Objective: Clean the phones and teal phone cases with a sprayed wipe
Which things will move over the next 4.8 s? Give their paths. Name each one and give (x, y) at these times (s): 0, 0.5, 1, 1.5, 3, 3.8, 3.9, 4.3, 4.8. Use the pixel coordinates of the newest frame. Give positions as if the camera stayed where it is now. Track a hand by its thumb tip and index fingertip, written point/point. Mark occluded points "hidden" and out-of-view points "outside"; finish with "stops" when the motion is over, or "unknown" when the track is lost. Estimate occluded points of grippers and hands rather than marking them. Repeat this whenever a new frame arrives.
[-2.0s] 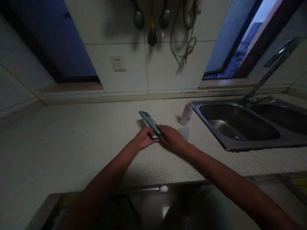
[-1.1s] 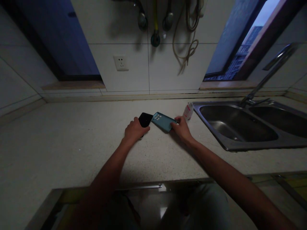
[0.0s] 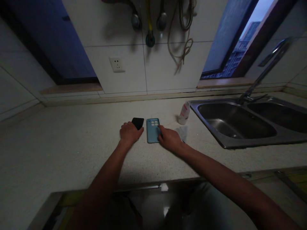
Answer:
clear bottle with pink label: (184, 113) (184, 113) (184, 113) (183, 112) (171, 121) (171, 123) (171, 124) (170, 127) (169, 129)
left hand: (142, 127)/(131, 125) (142, 127)/(131, 126) (141, 121)/(135, 119) (159, 129)/(160, 125) (162, 127)/(162, 120) (165, 132)/(167, 124) (165, 134)/(168, 126) (164, 143)/(168, 135) (161, 146)/(167, 132)
right hand: (160, 135)/(158, 128) (159, 135)/(157, 128) (166, 122)/(164, 118) (179, 114)/(182, 110) (174, 116)/(170, 115) (172, 118)/(169, 117) (172, 118)/(168, 118) (169, 124)/(166, 121) (169, 126)/(165, 123)

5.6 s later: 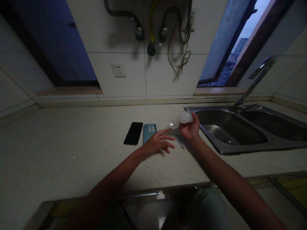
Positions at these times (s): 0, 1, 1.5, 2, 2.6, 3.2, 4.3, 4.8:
clear bottle with pink label: (184, 118) (188, 115) (187, 116) (187, 117) (186, 116) (178, 122) stops
small grey wipe: (179, 141) (158, 132) (161, 132) (162, 132) (163, 132) (160, 133) (157, 131) (156, 133)
left hand: (170, 145)/(171, 132) (154, 119)/(158, 124) (159, 132)/(159, 127) unknown
right hand: (191, 112)/(189, 112) (196, 112)/(192, 112) (194, 112)/(191, 112) (187, 113)/(187, 113) (186, 112)/(187, 112) (169, 126)/(173, 119) (172, 122)/(177, 120) (182, 115)/(183, 117)

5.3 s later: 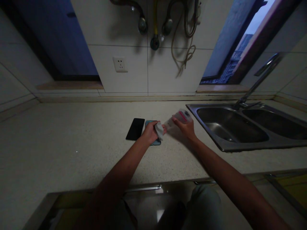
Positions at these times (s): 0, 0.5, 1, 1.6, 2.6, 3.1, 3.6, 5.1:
teal phone case: (153, 134) (153, 134) (153, 134) (153, 134) (159, 134) (161, 128) (163, 131) (162, 131)
clear bottle with pink label: (178, 119) (176, 121) (187, 114) (189, 117) stops
small grey wipe: (159, 130) (160, 130) (154, 128) (147, 117) (158, 127) (159, 122) (163, 126) (161, 128)
left hand: (160, 122)/(160, 122) (162, 123)/(162, 122) (157, 116)/(157, 117) (152, 115)/(147, 123) (156, 121)/(158, 118) (155, 116)/(160, 117) (154, 118)/(170, 122) (155, 120)/(167, 122)
right hand: (173, 118)/(176, 117) (168, 124)/(170, 118) (180, 115)/(184, 112) (190, 110)/(198, 104) (164, 129)/(162, 129) (167, 124)/(165, 123) (169, 119)/(169, 115) (160, 133)/(156, 131)

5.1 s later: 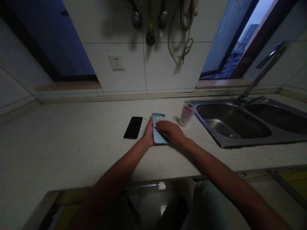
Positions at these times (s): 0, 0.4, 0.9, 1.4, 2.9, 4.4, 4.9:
teal phone case: (160, 129) (153, 126) (155, 127) (162, 134) (160, 129) (155, 124) (156, 126)
small grey wipe: (159, 127) (154, 131) (160, 130) (165, 122) (162, 126) (155, 134) (162, 126)
left hand: (153, 118)/(164, 120) (144, 117)/(159, 117) (148, 117)/(160, 118) (157, 120)/(170, 127) (154, 117)/(166, 119) (148, 114)/(159, 116) (151, 114)/(160, 119)
right hand: (158, 131)/(153, 130) (158, 143)/(151, 143) (163, 133)/(158, 133) (163, 120)/(160, 120) (164, 127)/(162, 128) (156, 140)/(151, 140) (163, 128)/(161, 128)

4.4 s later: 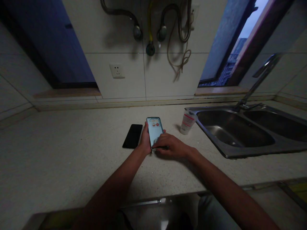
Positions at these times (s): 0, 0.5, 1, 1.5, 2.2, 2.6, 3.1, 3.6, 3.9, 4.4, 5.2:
teal phone case: (155, 133) (156, 135) (157, 135) (156, 135) (163, 142) (158, 139) (160, 139) (159, 138) (157, 137) (156, 136) (158, 139)
small grey wipe: (156, 143) (162, 134) (167, 130) (167, 129) (161, 125) (153, 132) (166, 129) (163, 129) (156, 132) (152, 153) (163, 133)
left hand: (148, 122)/(160, 124) (151, 122)/(160, 127) (158, 124)/(159, 130) (154, 133)/(159, 121) (153, 123)/(167, 123) (150, 122)/(165, 123) (152, 122)/(166, 122) (150, 121)/(164, 122) (148, 121)/(162, 123) (145, 122)/(158, 123) (149, 123)/(162, 122)
right hand: (157, 150)/(152, 150) (164, 137)/(162, 136) (170, 127)/(170, 127) (166, 127)/(167, 124) (157, 140)/(155, 124) (156, 146)/(149, 141) (164, 131)/(162, 132) (162, 134)/(158, 130) (157, 145)/(152, 139) (155, 161)/(154, 163) (161, 136)/(159, 133)

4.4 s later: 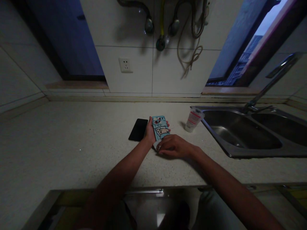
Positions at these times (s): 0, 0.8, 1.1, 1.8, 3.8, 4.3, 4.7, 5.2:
teal phone case: (161, 131) (162, 134) (165, 137) (164, 138) (168, 131) (174, 130) (172, 133) (171, 133)
black smartphone: (138, 130) (138, 130) (138, 130) (138, 130) (138, 130) (140, 129) (141, 131) (143, 126)
small grey wipe: (157, 146) (168, 128) (169, 120) (160, 126) hidden hidden hidden hidden
left hand: (151, 117)/(164, 118) (155, 118)/(168, 118) (159, 119)/(171, 120) (153, 116)/(167, 124) (164, 120)/(161, 119) (147, 125)/(140, 119) (147, 128)/(139, 123) (145, 114)/(147, 116)
right hand: (160, 154)/(158, 155) (167, 131)/(164, 128) (167, 130)/(165, 119) (161, 141)/(155, 134) (172, 128)/(173, 132) (179, 127)/(179, 129) (177, 128)/(178, 130) (172, 129)/(171, 131)

